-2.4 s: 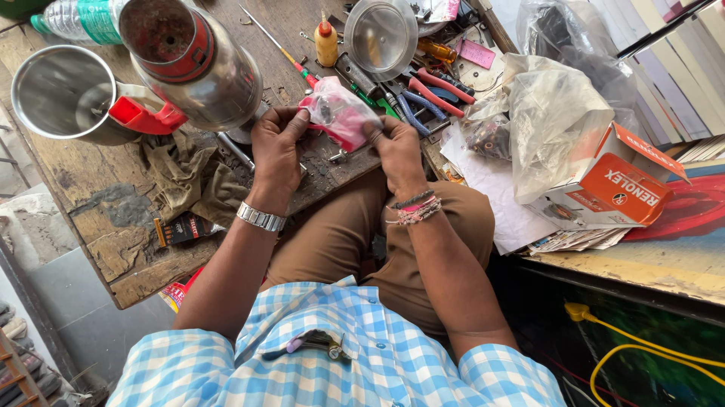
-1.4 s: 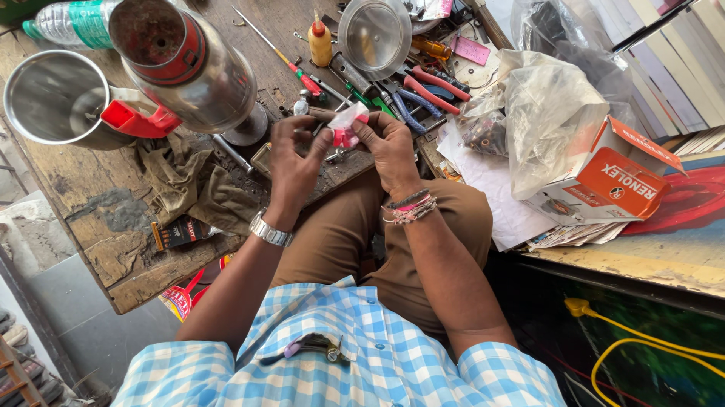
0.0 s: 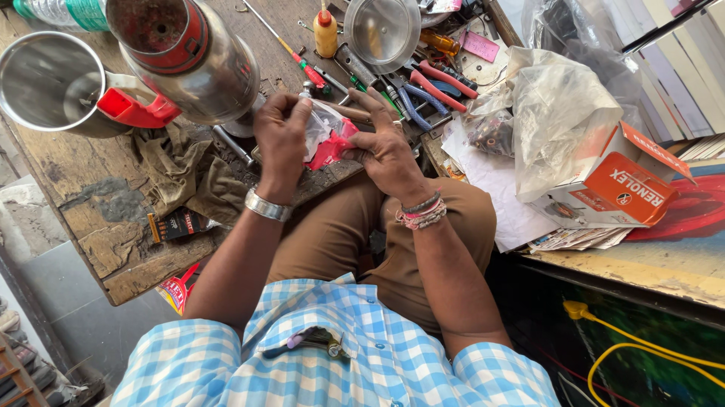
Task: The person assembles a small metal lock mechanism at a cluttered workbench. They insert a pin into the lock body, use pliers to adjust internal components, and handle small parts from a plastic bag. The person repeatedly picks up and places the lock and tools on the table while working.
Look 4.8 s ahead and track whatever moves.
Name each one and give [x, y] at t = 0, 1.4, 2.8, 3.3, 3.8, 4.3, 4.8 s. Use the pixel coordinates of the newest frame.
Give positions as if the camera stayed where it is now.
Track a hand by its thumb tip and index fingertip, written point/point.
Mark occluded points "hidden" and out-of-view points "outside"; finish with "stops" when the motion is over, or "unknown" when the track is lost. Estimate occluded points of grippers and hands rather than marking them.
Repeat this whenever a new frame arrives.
small pink and clear plastic bag: [327, 136] [355, 125] [194, 154] stops
small pronged metal mechanism: hidden [349, 126] [394, 107] [370, 105] [349, 115] [355, 120] [350, 126]
short metal pin: hidden hidden [343, 150] [339, 125] [342, 120] hidden hidden
left hand: [312, 101]/[313, 108] [317, 126]/[328, 120] [334, 154]/[333, 156] [342, 135]/[338, 124] stops
right hand: [345, 158]/[341, 143] [356, 136]/[354, 123] [394, 110]/[406, 109] [379, 119]/[382, 115] [364, 127]/[364, 125] [375, 119]/[371, 110] [361, 127]/[360, 118]

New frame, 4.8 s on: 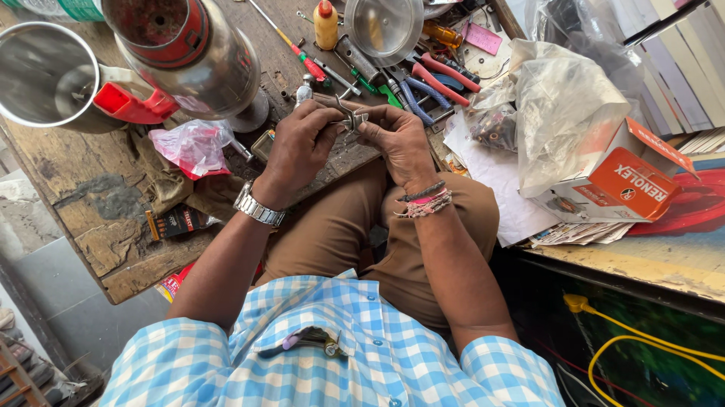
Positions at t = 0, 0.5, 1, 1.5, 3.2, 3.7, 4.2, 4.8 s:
small pronged metal mechanism: [352, 120] [345, 118] [346, 121] [345, 119] [286, 114] [295, 117] [295, 118] [302, 112]
left hand: [340, 126]/[341, 114] [336, 126]/[335, 113] [338, 129]/[334, 117] [338, 127]/[334, 115] [269, 92]/[282, 99] [280, 98]/[294, 103] [280, 98]/[294, 103] [294, 92]/[300, 97]
right hand: [364, 121]/[362, 112] [363, 120]/[359, 119] [363, 122]/[356, 114] [359, 119]/[357, 119] [576, 381]/[496, 362] [602, 389]/[509, 365] outside/[549, 374] [441, 103]/[443, 87]

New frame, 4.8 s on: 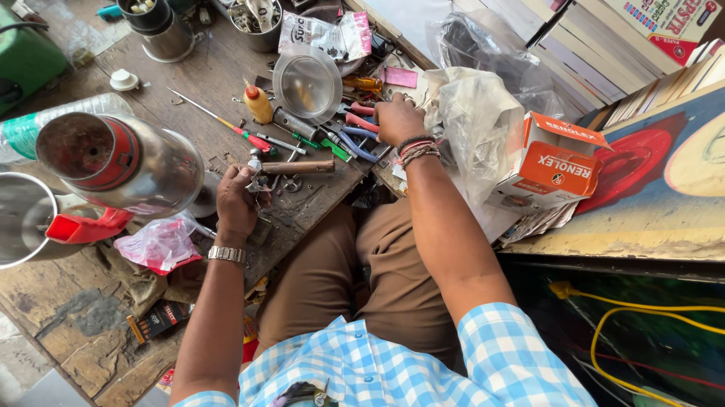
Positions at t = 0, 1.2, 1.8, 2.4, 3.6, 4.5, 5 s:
small pronged metal mechanism: [256, 183] [255, 185] [250, 145] [263, 164] [265, 161] [265, 159] [266, 155]
red-handled pliers: [360, 115] [374, 115] [341, 163] [315, 206] [306, 205] [307, 206] [311, 201]
left hand: [244, 168]/[251, 170] [240, 169]/[250, 172] [241, 138]/[246, 140] [260, 143]/[263, 153] [262, 143]/[259, 152] [269, 139]/[257, 151] [269, 136]/[261, 144]
right hand: [383, 139]/[381, 125] [388, 116]/[400, 134] [333, 183]/[335, 179] [344, 230]/[315, 222] [337, 230]/[308, 222] [337, 239]/[305, 222] [343, 230]/[311, 219]

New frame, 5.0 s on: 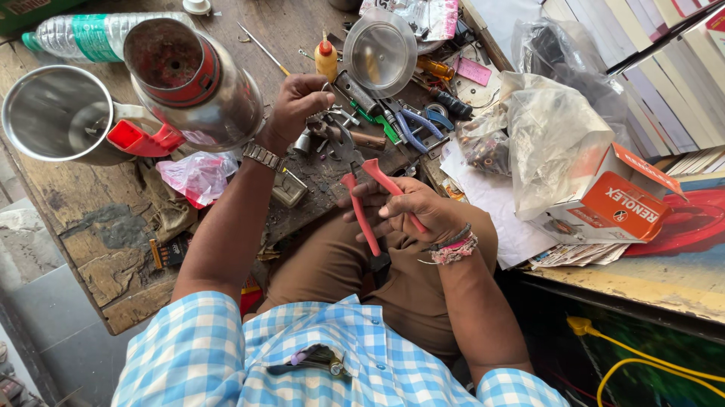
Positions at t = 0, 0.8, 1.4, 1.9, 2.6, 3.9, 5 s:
small pronged metal mechanism: [323, 116] [328, 126] [324, 120] [334, 126] [327, 121] [336, 120] [328, 118]
red-handled pliers: [362, 174] [374, 164] [361, 178] [369, 170] [362, 178] [370, 176] [363, 179]
left hand: [331, 98]/[321, 105] [337, 108]/[334, 121] [332, 103]/[324, 113] [345, 105]/[331, 118] [336, 102]/[325, 112] [347, 94]/[343, 110] [335, 89]/[327, 107]
right hand: [387, 212]/[355, 192] [388, 206]/[373, 168] [385, 216]/[352, 193] [381, 204]/[373, 170] [383, 216]/[353, 183] [384, 215]/[359, 184] [392, 219]/[357, 194]

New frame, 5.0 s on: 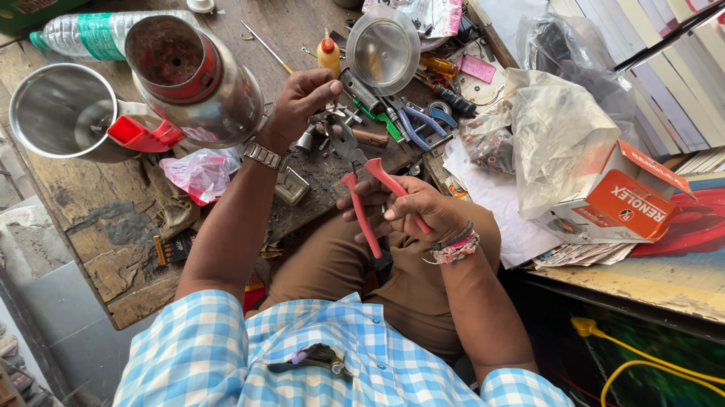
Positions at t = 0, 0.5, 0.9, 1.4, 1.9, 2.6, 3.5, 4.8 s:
red-handled pliers: [364, 175] [369, 173] [372, 165] [363, 175] [367, 175] [373, 167] [369, 176] [449, 107]
left hand: [336, 85]/[329, 103] [335, 85]/[335, 103] [346, 87]/[333, 106] [329, 74]/[332, 95] [341, 84]/[339, 107] [340, 70]/[339, 97] [338, 82]/[340, 103] [311, 103]/[331, 105]
right hand: [393, 216]/[358, 191] [401, 211]/[367, 187] [380, 196]/[367, 168] [384, 218]/[355, 180] [393, 216]/[357, 180] [378, 201]/[372, 164] [393, 216]/[357, 181] [445, 137]/[455, 112]

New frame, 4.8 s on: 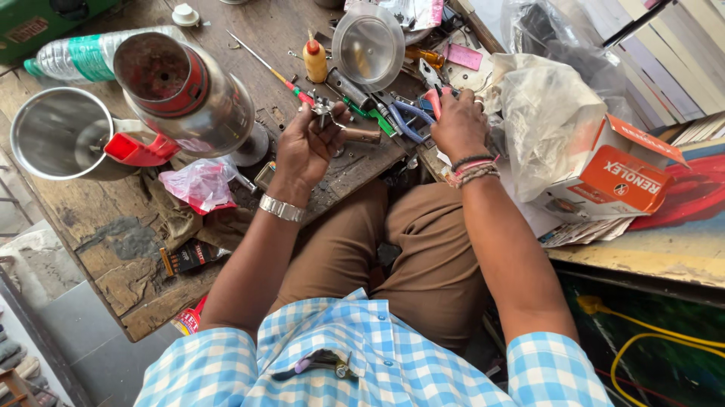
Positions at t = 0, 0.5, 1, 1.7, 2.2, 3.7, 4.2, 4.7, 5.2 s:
small pink and clear plastic bag: [199, 184] [199, 184] [199, 184] [199, 184] [199, 184] [322, 102] [362, 98] stops
small pronged metal mechanism: [323, 111] [336, 107] [367, 102] [362, 110] [379, 110] [390, 112] [392, 126] [411, 114] [384, 142]
dirty olive-brown rag: [198, 220] [198, 220] [198, 220] [198, 220] [198, 220] [198, 220] [198, 220] [157, 192] [296, 181]
left hand: [302, 104]/[321, 104] [312, 105]/[329, 103] [349, 119]/[358, 114] [361, 126]/[360, 132] [332, 178]/[331, 173] [318, 123]/[315, 122] [247, 224]/[220, 197] [181, 202]/[160, 186] [319, 187]/[273, 148]
right hand: [437, 127]/[446, 101] [373, 125]/[379, 106] [378, 122]/[381, 114] [375, 126]/[377, 119] [394, 130]/[400, 128] [401, 125]/[409, 120] [398, 134]/[403, 130] [417, 123]/[422, 119] [387, 154]/[381, 134]

